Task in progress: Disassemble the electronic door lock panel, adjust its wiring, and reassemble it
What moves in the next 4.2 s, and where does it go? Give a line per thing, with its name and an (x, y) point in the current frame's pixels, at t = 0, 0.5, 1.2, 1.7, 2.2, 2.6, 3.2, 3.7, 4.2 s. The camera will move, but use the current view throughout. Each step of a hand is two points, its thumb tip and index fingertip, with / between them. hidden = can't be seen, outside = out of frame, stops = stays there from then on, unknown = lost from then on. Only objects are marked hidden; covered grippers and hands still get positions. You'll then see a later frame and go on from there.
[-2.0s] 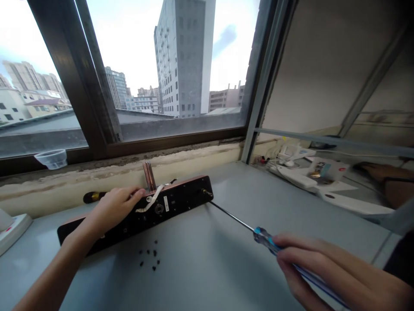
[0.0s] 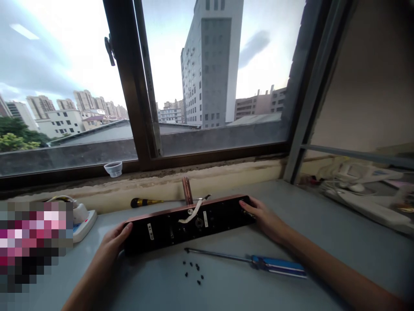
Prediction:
black metal back plate: (191, 226) (184, 220) (185, 216) (182, 216) (183, 214) (183, 208) (181, 203) (182, 200) (192, 192)
left hand: (136, 221)/(141, 219) (125, 219)/(128, 220) (126, 214)/(121, 212) (164, 213)/(163, 214) (163, 207)/(163, 210) (164, 200)/(163, 200) (162, 193)/(160, 204) (160, 189)/(158, 201) (169, 209)/(162, 222)
right hand: (240, 200)/(232, 199) (230, 193)/(227, 196) (233, 192)/(229, 190) (232, 195)/(232, 198) (233, 192)/(233, 196) (236, 189)/(234, 192) (231, 185)/(230, 175) (195, 201)/(184, 189) (201, 196)/(190, 185)

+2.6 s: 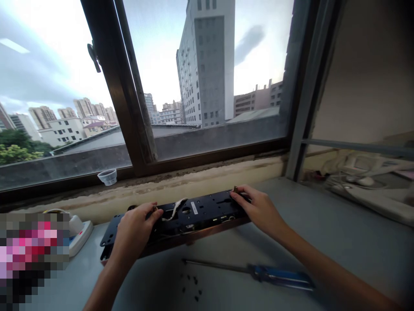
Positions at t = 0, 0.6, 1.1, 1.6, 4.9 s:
black metal back plate: (180, 215) (180, 210) (184, 205) (193, 197) hidden
left hand: (159, 209)/(158, 208) (156, 202)/(155, 213) (153, 198)/(152, 210) (163, 219)/(157, 233) (118, 237)/(124, 230)
right hand: (233, 192)/(233, 196) (227, 190)/(227, 179) (191, 208)/(180, 196) (197, 202)/(186, 191) unknown

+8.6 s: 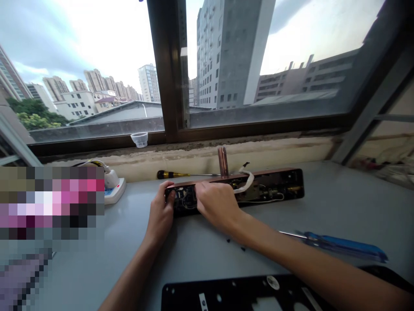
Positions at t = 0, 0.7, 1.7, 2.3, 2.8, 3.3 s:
copper-edged door lock body: (235, 191) (235, 192) (236, 192) (238, 194) (235, 193) (245, 192)
left hand: (172, 192)/(174, 185) (180, 200)/(174, 186) (180, 203)/(176, 187) (180, 203)/(176, 187) (180, 203)/(172, 182) (222, 227)/(217, 236)

